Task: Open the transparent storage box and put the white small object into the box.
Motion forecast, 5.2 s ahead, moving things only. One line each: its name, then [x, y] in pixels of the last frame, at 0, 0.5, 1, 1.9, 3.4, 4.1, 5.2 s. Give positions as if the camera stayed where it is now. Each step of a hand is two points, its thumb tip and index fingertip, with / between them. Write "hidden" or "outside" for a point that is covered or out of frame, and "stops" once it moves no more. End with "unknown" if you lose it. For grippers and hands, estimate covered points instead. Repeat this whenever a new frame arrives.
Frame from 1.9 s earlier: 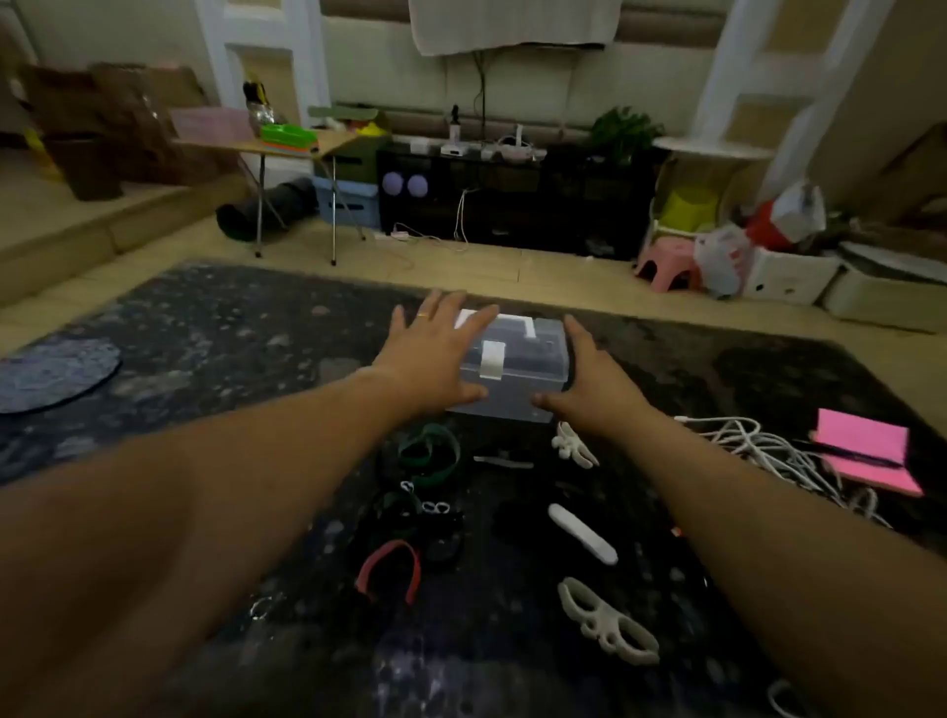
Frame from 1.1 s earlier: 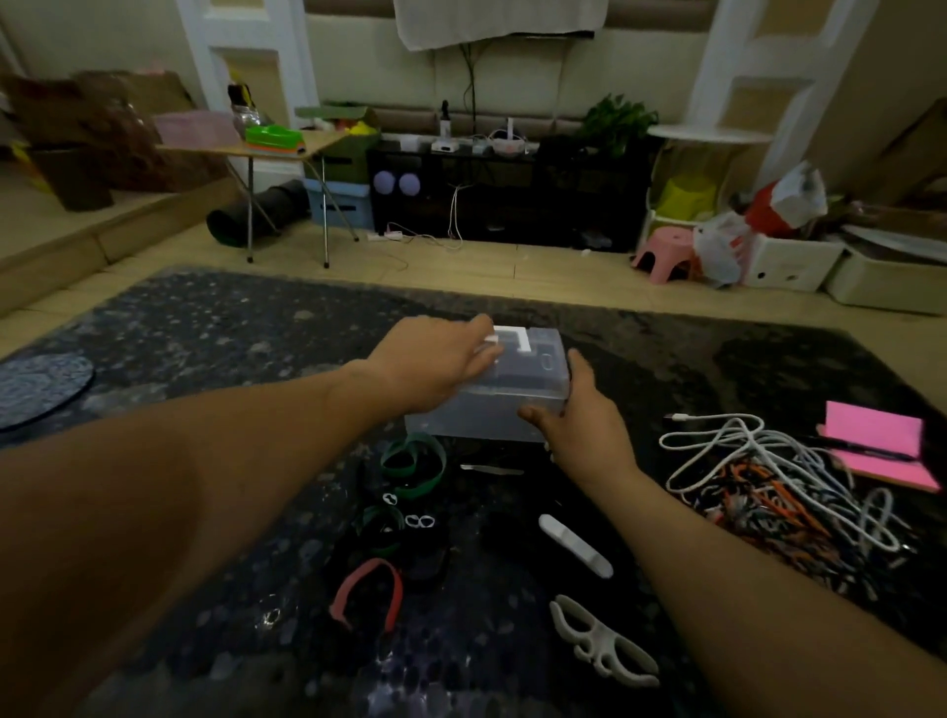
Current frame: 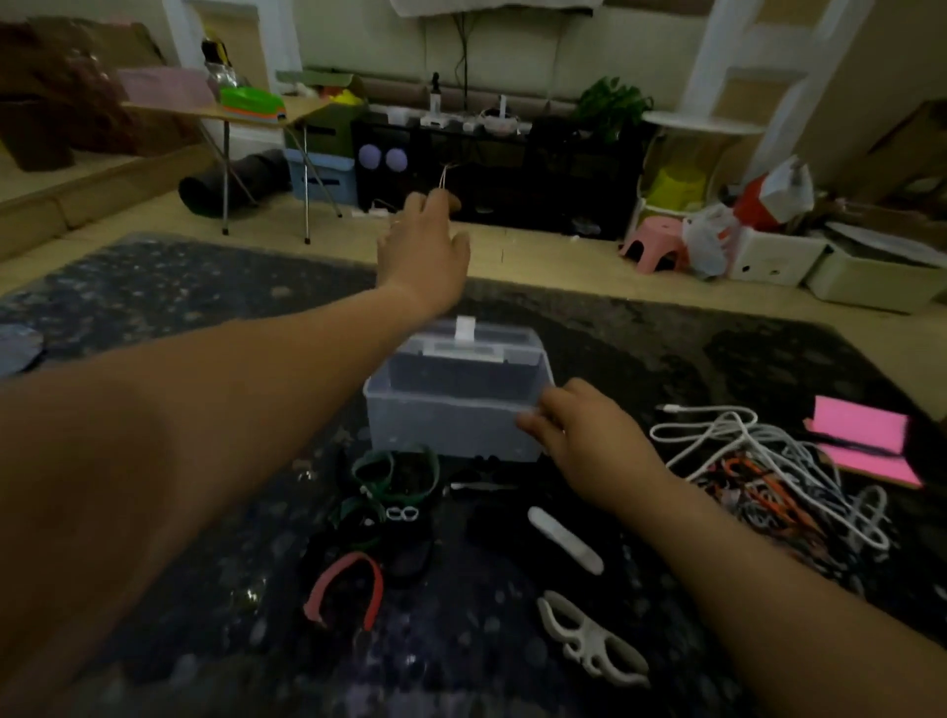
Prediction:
transparent storage box: [459, 397] [462, 398] [470, 408] [468, 406] [476, 403] [475, 410] [480, 417]
small white clip: [551, 436] [551, 434] [581, 499] [576, 380] [439, 410] stops
white oblong piece: [565, 539] [565, 539] [556, 525] [560, 352] [405, 406] stops
large white double-loop clip: [592, 641] [592, 641] [592, 641] [592, 641] [592, 641] [592, 641] [533, 369]
small metal tweezers: [482, 486] [482, 486] [482, 486] [482, 486] [466, 483] [484, 530] [563, 313]
left hand: [465, 237]/[455, 218] [410, 388]/[405, 400] [395, 385]/[392, 412] [400, 388]/[383, 419] [387, 391]/[385, 364] [395, 392]/[393, 381] [406, 397]/[401, 403]
right hand: [519, 418]/[545, 435] [556, 452]/[549, 418] [548, 559]/[555, 497] [574, 370]/[545, 371] [471, 510]/[452, 471] [484, 603]/[474, 547] [507, 343]/[529, 316]

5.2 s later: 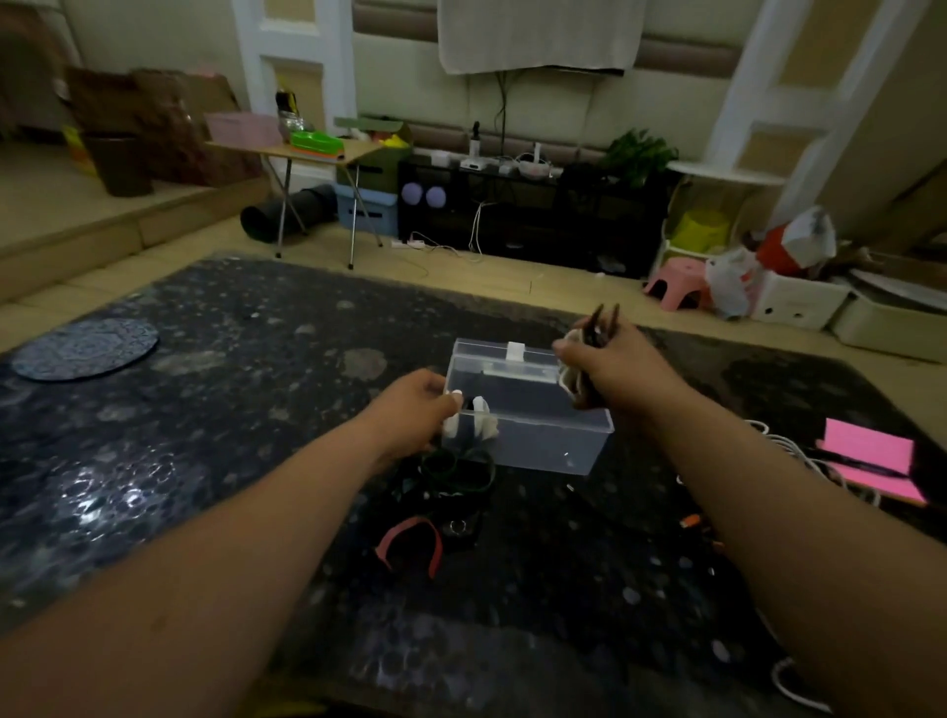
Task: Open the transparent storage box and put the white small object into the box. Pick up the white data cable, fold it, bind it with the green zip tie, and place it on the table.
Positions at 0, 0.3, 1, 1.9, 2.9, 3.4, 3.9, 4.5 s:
transparent storage box: [525, 410] [518, 412] [524, 419] [527, 396] [549, 383] stops
large white double-loop clip: [571, 373] [528, 411] [522, 444] [548, 405] stops
small metal tweezers: [598, 329] [533, 365] hidden hidden hidden hidden hidden hidden
white data cable: [737, 444] [737, 444] [737, 444] [737, 444] [737, 444] [737, 444] [721, 445] [621, 494]
left hand: [463, 391]/[459, 397] [462, 391]/[458, 395] [467, 391]/[460, 399] [463, 376]/[469, 385] [534, 405]/[530, 419] [612, 474]/[620, 453] [616, 473]/[619, 443] [643, 440]/[639, 454]
right hand: [552, 348]/[570, 329] [504, 386]/[530, 393] [521, 412]/[514, 405] [602, 402]/[601, 420] [656, 449]/[659, 474] [620, 496]/[624, 493] [793, 452]/[809, 480] [660, 445]/[656, 439]

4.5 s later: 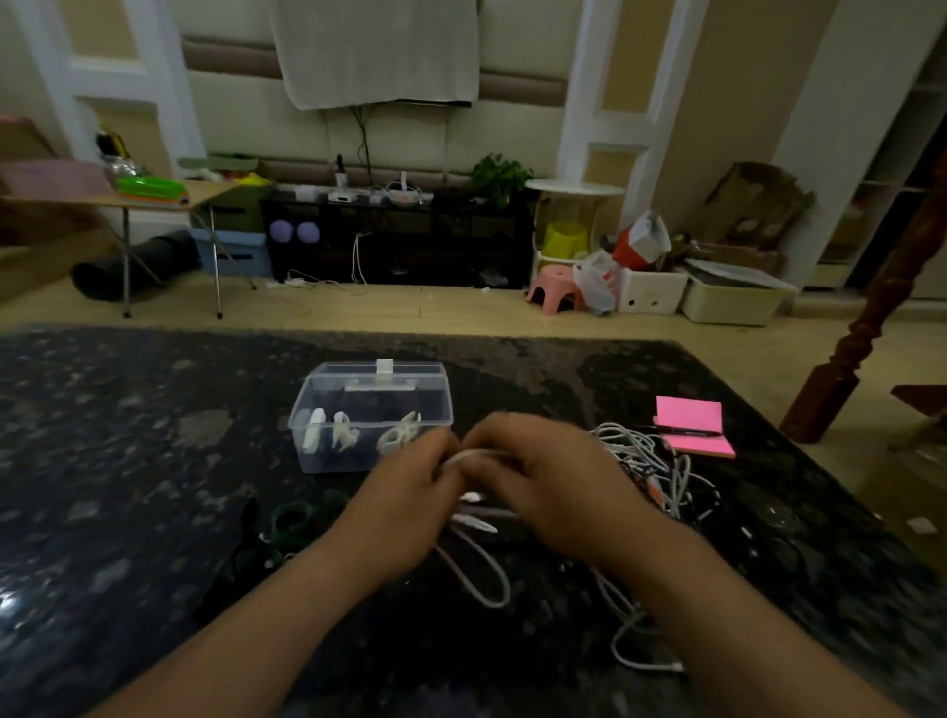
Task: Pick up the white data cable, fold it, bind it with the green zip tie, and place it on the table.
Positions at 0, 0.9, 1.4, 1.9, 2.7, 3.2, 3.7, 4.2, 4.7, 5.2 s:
white data cable: [473, 511] [433, 456] [475, 431] [498, 447] [403, 460] [434, 491] [370, 475] [417, 457] [409, 443] [401, 449]
left hand: [464, 459]/[463, 473] [414, 416]/[421, 443] [482, 512]/[483, 534] [445, 454]/[477, 480] [406, 444]/[423, 456] [441, 457]/[436, 467] [356, 392]/[357, 400] [443, 437]/[439, 469] [433, 447]/[409, 486] [425, 445]/[455, 461]
right hand: [463, 464]/[465, 458] [468, 444]/[449, 468] [476, 422]/[442, 447] [523, 380]/[502, 419] [417, 486]/[421, 521] [454, 475]/[448, 481] [377, 516]/[378, 565] [448, 461]/[433, 477] [487, 448]/[489, 471] [409, 502]/[406, 498]

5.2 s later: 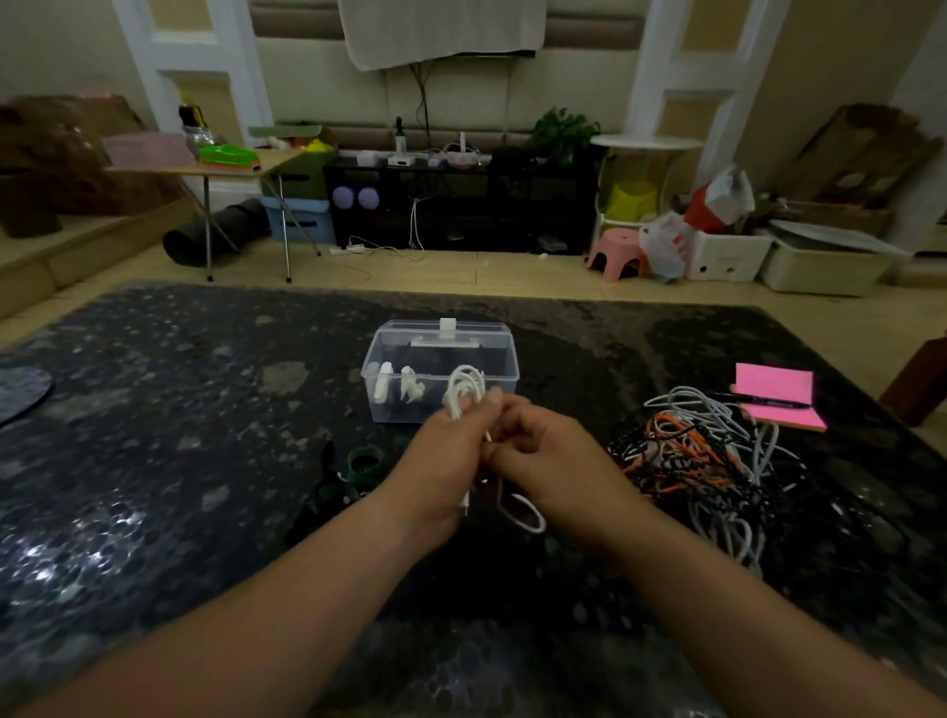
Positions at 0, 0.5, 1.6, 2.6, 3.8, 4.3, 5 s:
white data cable: [468, 403] [448, 400] [478, 445] [310, 332] [464, 370] [470, 374] [464, 353]
green strap tie: [365, 466] hidden hidden [311, 466] [408, 394] [423, 383] [423, 380]
left hand: [496, 396]/[526, 413] [487, 403]/[479, 423] [499, 469]/[506, 452] [303, 347]/[331, 367] [446, 388]/[449, 415] [446, 360]/[452, 376] [441, 356]/[478, 383]
right hand: [480, 450]/[477, 446] [516, 487]/[524, 493] [476, 411]/[487, 426] [389, 468]/[387, 472] [458, 387]/[461, 411] [473, 397]/[472, 409] [476, 392]/[476, 402]

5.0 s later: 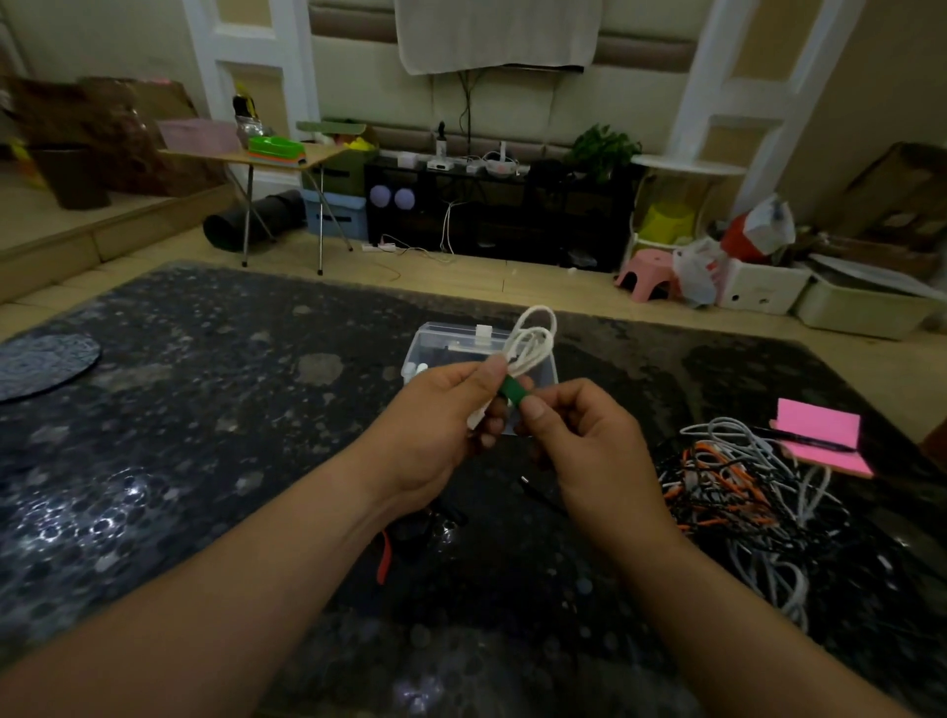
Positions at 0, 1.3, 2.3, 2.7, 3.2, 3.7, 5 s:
white data cable: [518, 363] [475, 425] [458, 447] [439, 433] [442, 450] [445, 459] [554, 475]
green strap tie: [513, 389] [514, 383] [493, 450] [477, 424] [474, 449] [462, 454] [473, 455]
red strap tie: [385, 555] [385, 555] [385, 555] [385, 555] [385, 555] [330, 566] hidden
bunch of dark green and black ties: [374, 501] [374, 501] [374, 501] [374, 501] [360, 510] [343, 520] [356, 505]
left hand: [495, 363]/[529, 394] [511, 365]/[490, 443] [492, 436]/[488, 458] [467, 422]/[463, 428] [436, 483]/[428, 457] [380, 494]/[388, 471] [631, 479]/[640, 474]
right hand: [527, 403]/[527, 413] [527, 395]/[493, 400] [498, 412]/[494, 424] [480, 435]/[474, 406] [471, 455]/[470, 438] [458, 461]/[473, 417] [829, 453]/[834, 458]

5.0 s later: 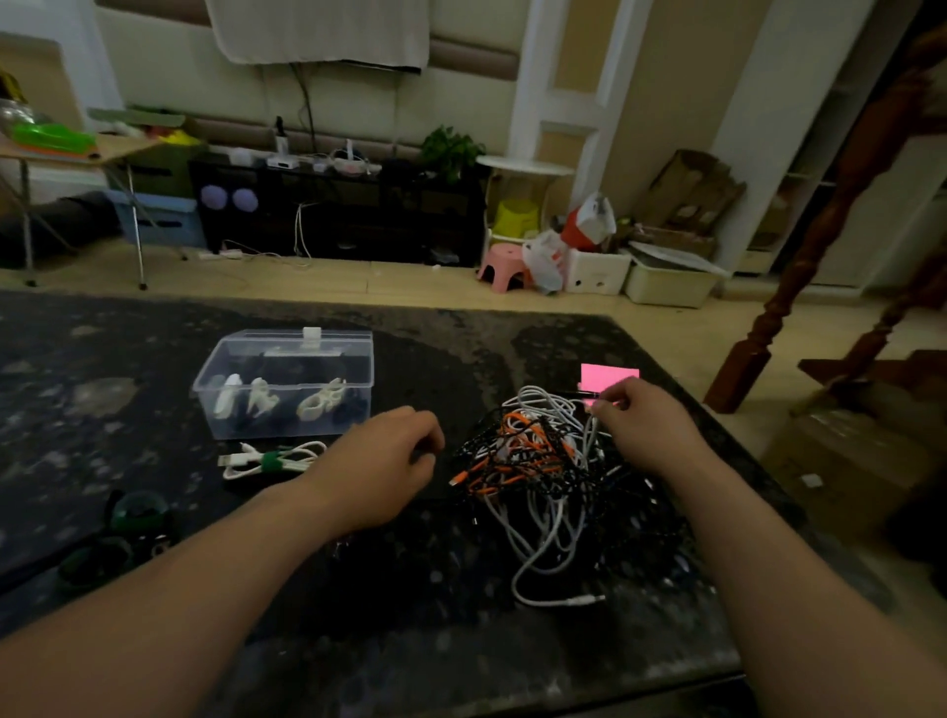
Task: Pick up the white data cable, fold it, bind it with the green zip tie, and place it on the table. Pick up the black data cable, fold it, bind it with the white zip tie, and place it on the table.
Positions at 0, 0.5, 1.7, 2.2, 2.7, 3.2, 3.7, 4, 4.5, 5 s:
black data cable: [595, 403] [569, 402] [460, 390] [368, 394] [426, 341] [461, 282] [312, 428] [311, 443] [348, 430] [333, 403]
left hand: [432, 455]/[440, 449] [425, 457]/[433, 452] [509, 437]/[489, 360] [346, 350]/[387, 366] [352, 391]/[343, 413] [327, 389]/[341, 419] [300, 358]/[322, 372] [293, 356]/[309, 375] [390, 476]/[385, 462] [300, 344]/[308, 395]
right hand: [594, 403]/[601, 407] [564, 400]/[575, 400] [460, 357]/[448, 367] [412, 444]/[399, 430] [497, 329]/[485, 329] [529, 329]/[518, 339] [331, 530]/[321, 469] [343, 494]/[347, 500] [365, 453]/[366, 438] [362, 429]/[358, 430]

